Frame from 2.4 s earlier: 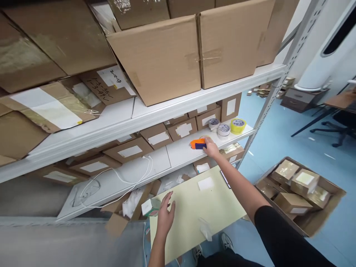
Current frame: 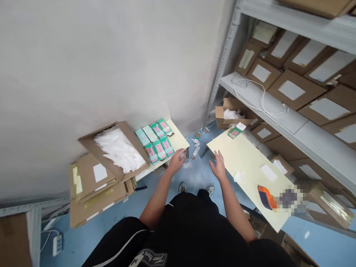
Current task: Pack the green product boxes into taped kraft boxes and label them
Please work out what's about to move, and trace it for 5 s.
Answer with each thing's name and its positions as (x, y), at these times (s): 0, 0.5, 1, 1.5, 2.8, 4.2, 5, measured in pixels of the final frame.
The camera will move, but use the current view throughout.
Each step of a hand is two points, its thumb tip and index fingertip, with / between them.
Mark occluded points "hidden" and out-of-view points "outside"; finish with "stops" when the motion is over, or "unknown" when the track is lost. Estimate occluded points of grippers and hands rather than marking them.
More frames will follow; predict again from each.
kraft box with white label: (93, 175) (93, 175) (93, 175) (89, 180) (67, 195) (234, 154) (248, 151)
left hand: (185, 156)/(187, 150) (144, 177)/(143, 169) (106, 213)/(103, 204) (87, 204)/(86, 198) (48, 233)/(53, 214) (216, 150)/(217, 143) (250, 156)/(244, 149)
right hand: (210, 161)/(214, 151) (167, 162)/(164, 151) (128, 184)/(124, 172) (108, 195)/(106, 184) unknown

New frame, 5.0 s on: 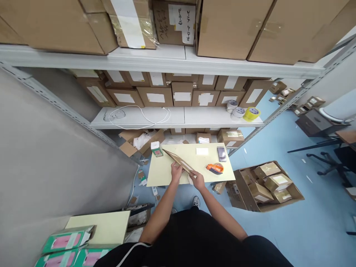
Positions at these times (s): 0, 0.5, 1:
kraft box with white label: (179, 161) (188, 155) (183, 156)
left hand: (183, 163)/(177, 161) (176, 148)/(168, 144) (175, 159)/(170, 152)
right hand: (190, 176)/(189, 170) (200, 163)/(198, 161) unknown

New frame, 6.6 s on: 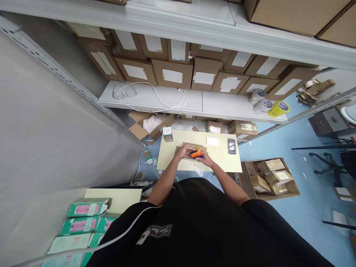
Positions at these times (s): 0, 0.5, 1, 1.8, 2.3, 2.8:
orange and blue tape dispenser: (197, 154) (196, 153) (194, 151) (190, 152) (187, 151) (187, 151)
left hand: (191, 144)/(195, 150) (191, 145)/(193, 148) (187, 145)/(189, 150) (180, 146)/(180, 148) unknown
right hand: (196, 159)/(196, 152) (195, 157)/(195, 151) (193, 155)/(195, 152) (189, 152)/(191, 151) (185, 151)/(190, 150) (186, 151)/(191, 151)

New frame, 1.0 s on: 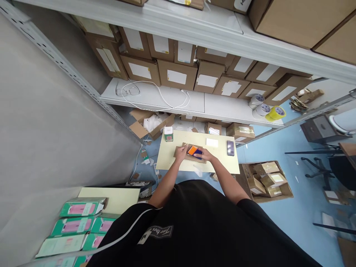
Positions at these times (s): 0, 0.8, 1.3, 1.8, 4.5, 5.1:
orange and blue tape dispenser: (195, 151) (191, 152) (189, 151) (189, 152) (220, 161) (220, 161)
left hand: (188, 145)/(189, 149) (180, 146)/(180, 148) unknown
right hand: (194, 155)/(195, 152) (190, 152)/(192, 151) (186, 151)/(191, 150) (186, 151)/(191, 151) (203, 152)/(204, 157) (205, 150)/(206, 156)

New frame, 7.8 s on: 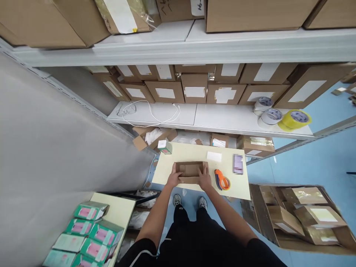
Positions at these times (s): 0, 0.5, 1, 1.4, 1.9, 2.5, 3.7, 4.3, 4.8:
kraft box with white label: (189, 172) (186, 179) outside outside hidden outside hidden outside outside
left hand: (184, 182)/(183, 175) (185, 188)/(185, 188) (162, 236)/(164, 235) outside outside outside outside outside (174, 240)/(175, 236)
right hand: (198, 182)/(197, 167) (197, 174)/(195, 163) (162, 198)/(160, 191) outside outside outside outside outside (195, 219)/(192, 203)

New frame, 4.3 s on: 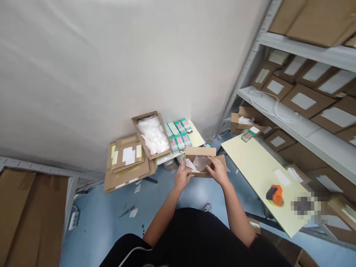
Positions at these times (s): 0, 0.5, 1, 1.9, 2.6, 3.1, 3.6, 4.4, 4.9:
kraft box with white label: (200, 162) (283, 166) (292, 147) (274, 119) (274, 119) (270, 130) (272, 132) (257, 148) (201, 153)
green product box: (250, 133) (250, 133) (250, 133) (247, 129) (262, 143) (257, 155) (254, 152) (233, 160) (197, 163)
bunch of white packing paper: (198, 164) (280, 166) (289, 147) (273, 118) (273, 118) hidden hidden hidden hidden
left hand: (192, 176)/(192, 174) (235, 172)/(235, 171) (248, 159)/(249, 160) (251, 127)/(249, 123) (259, 128)/(258, 127) (253, 148)/(257, 144) (245, 150)/(246, 150) (225, 165)/(225, 166) (191, 172)/(192, 172)
right hand: (207, 166)/(206, 157) (264, 176)/(268, 168) (278, 170)/(284, 165) (255, 125)/(252, 127) (275, 142)/(275, 145) (278, 153)/(282, 160) (271, 150)/(275, 154) (255, 161)/(259, 153) (212, 155)/(212, 146)

